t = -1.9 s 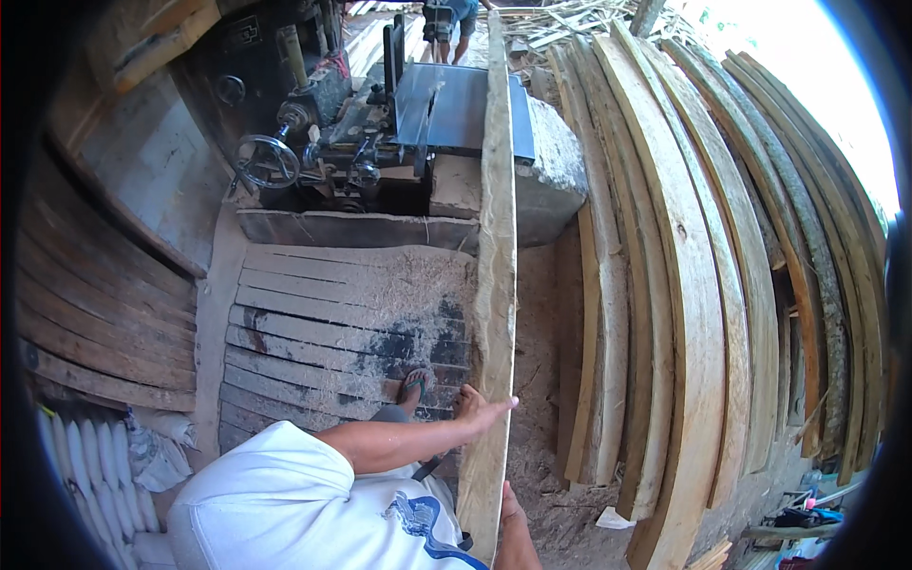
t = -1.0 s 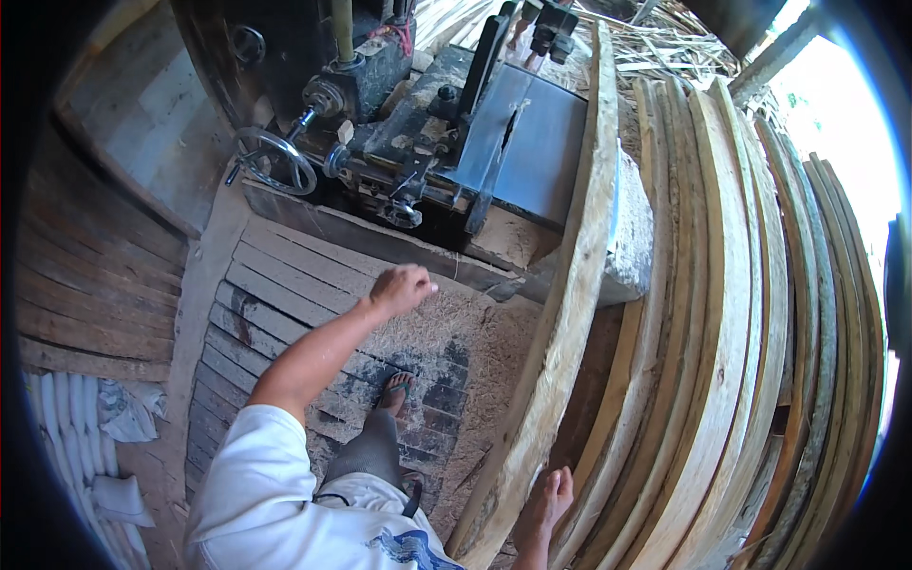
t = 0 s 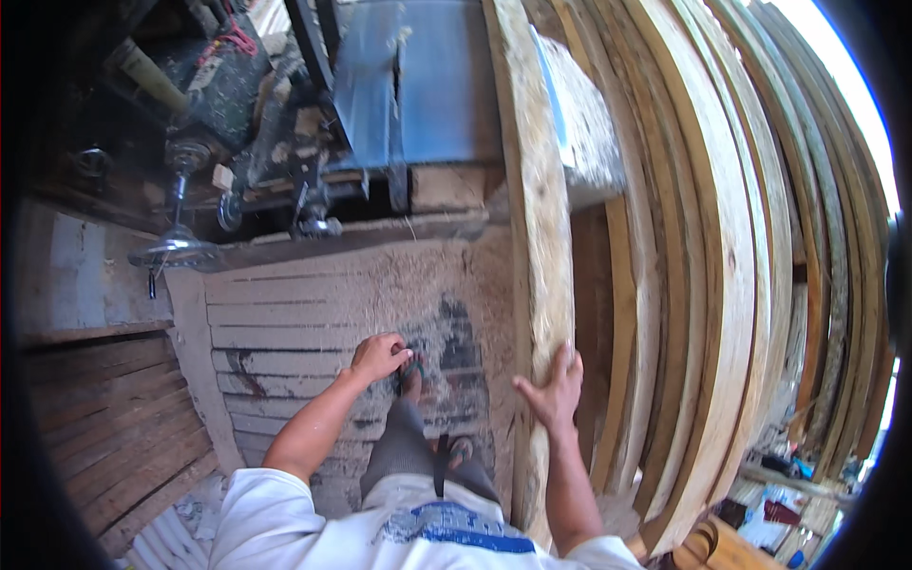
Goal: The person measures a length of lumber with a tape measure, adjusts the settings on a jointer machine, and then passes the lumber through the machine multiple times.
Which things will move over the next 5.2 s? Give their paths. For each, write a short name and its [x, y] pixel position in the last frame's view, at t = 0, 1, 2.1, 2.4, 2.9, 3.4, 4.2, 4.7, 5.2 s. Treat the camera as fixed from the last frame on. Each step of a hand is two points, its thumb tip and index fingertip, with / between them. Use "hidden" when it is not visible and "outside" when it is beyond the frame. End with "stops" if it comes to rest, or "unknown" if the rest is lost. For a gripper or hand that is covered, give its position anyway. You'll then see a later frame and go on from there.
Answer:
long wooden plank: [543, 228] [513, 417] [533, 412] [518, 408] [515, 391] [527, 391] [526, 186] stops
left hand: [408, 351]/[401, 346] [488, 540]/[498, 519] [504, 553]/[491, 533] [479, 546]/[481, 531] [483, 532]/[485, 520] [491, 550]/[483, 536] [365, 414]/[358, 409] [340, 218]/[321, 213] [316, 216]/[311, 223]
right hand: [523, 382]/[570, 342] [505, 514]/[502, 492] [516, 525]/[518, 496] [492, 545]/[528, 513] [516, 522]/[517, 491] [536, 520]/[528, 495] [587, 444]/[595, 427] [455, 390]/[461, 394] [345, 182]/[355, 141]

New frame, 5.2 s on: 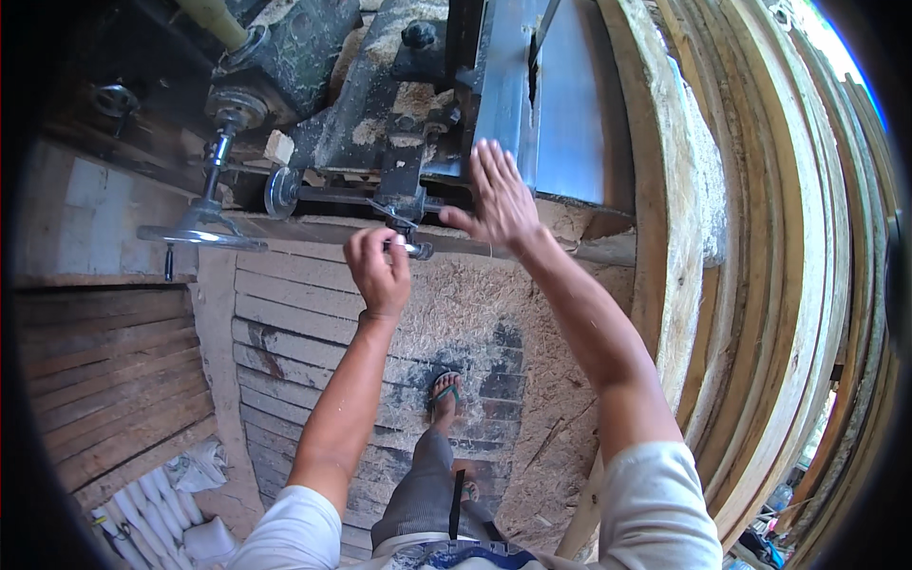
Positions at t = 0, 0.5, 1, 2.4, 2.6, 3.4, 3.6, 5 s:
long wooden plank: [670, 242] [670, 242] [610, 428] outside outside outside outside [599, 491]
small metal fence adjustment handwheel: [409, 248] [407, 267] [451, 439] stops
left hand: [401, 236]/[393, 244] [399, 226]/[384, 228] [520, 549]/[515, 549] outside outside outside outside outside/[481, 559]
right hand: [449, 201]/[470, 149] [518, 490]/[520, 484] outside/[559, 560] outside outside outside outside outside/[549, 563]

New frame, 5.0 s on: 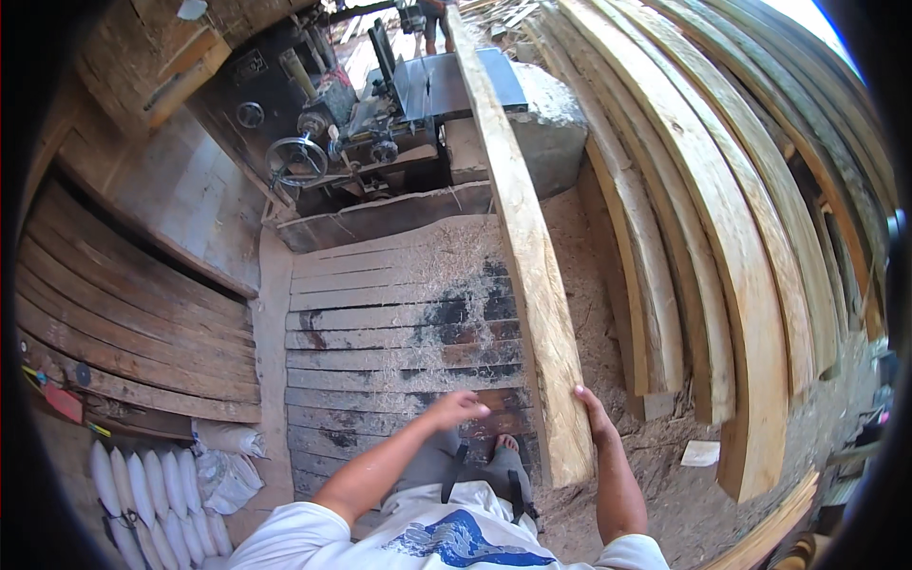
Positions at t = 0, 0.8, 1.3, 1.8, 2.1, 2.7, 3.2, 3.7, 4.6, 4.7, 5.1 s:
long wooden plank: [524, 235] [480, 126] [480, 126] [480, 126] [480, 126] [480, 126] [480, 126] [505, 191] [475, 431] [478, 475] outside
small metal fence adjustment handwheel: [383, 150] [366, 131] [374, 139] [374, 144] [375, 140] [374, 128] [377, 133] [374, 153] hidden hidden hidden
left hand: [485, 407]/[477, 401] [386, 158]/[379, 161] [368, 167]/[369, 170] [385, 147]/[381, 154] [379, 153]/[384, 158] [383, 141]/[380, 151] [384, 153]/[379, 145] [501, 426]/[491, 424] outside outside outside
right hand: [577, 389]/[559, 392] [408, 119]/[409, 117] [404, 165]/[408, 174] [397, 151]/[389, 161] [382, 156]/[399, 164] [382, 161]/[400, 168] [403, 212]/[412, 214] [599, 411]/[573, 414] [520, 557]/[501, 540] outside/[496, 567] outside

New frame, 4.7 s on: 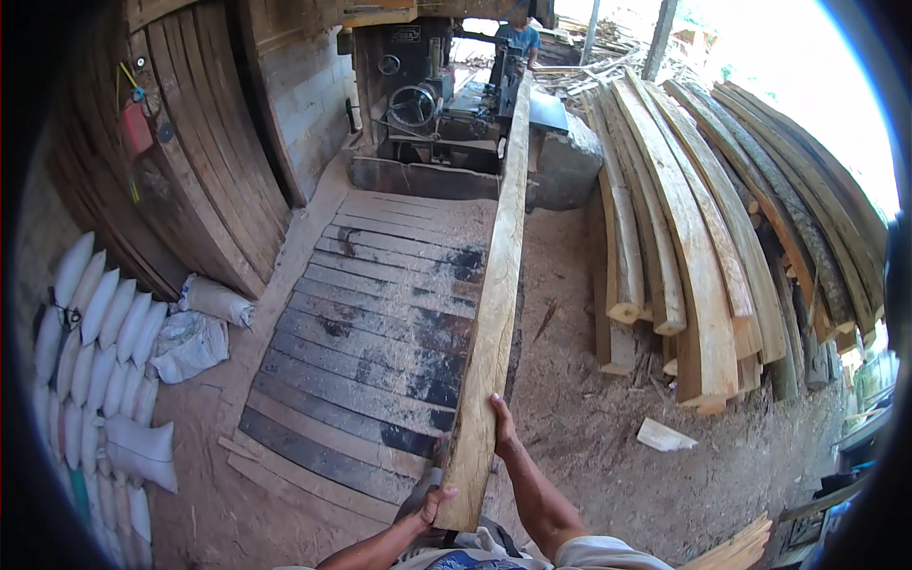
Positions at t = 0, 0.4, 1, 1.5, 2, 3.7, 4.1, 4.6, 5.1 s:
long wooden plank: [502, 264] [483, 358] [423, 546] [437, 559] [435, 522] [473, 274] [484, 215] [495, 155] [501, 114]
left hand: [449, 493]/[462, 490] outside outside outside outside [418, 535]/[427, 511] [438, 431]/[450, 414] [464, 300]/[467, 299] [481, 223]/[476, 235]
right hand: [496, 395]/[476, 399] [472, 515]/[454, 508] outside outside outside [466, 414]/[454, 417] [481, 327]/[470, 340] [496, 231]/[485, 248] [504, 176]/[494, 190]

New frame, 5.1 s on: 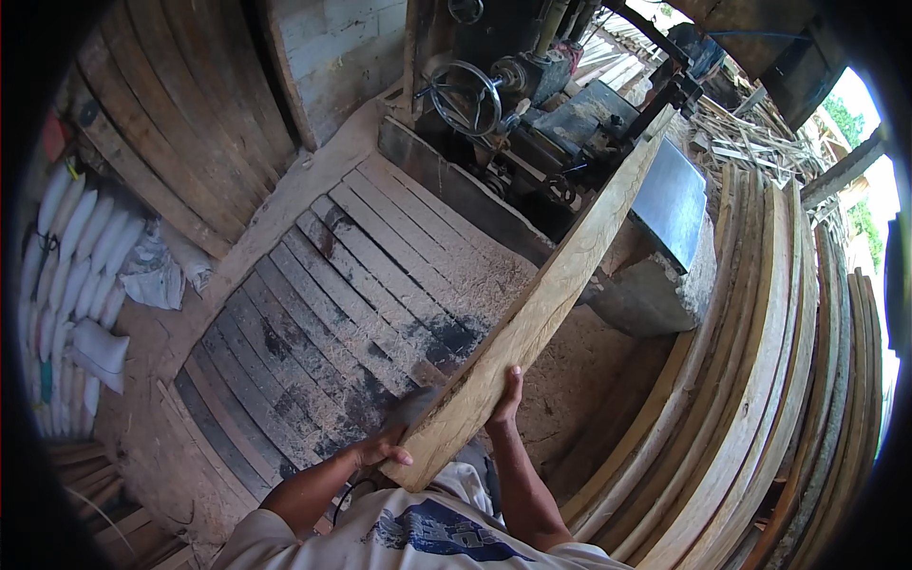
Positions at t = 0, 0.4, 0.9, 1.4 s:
long wooden plank: [606, 214] [636, 170] [647, 153] [650, 156]
left hand: [408, 460]/[417, 429] [491, 378]/[497, 359] [564, 272]/[562, 274] [575, 216]/[568, 227]
right hand: [517, 369]/[498, 359] [580, 291]/[556, 290] [604, 267]/[591, 263] [643, 226]/[636, 224]

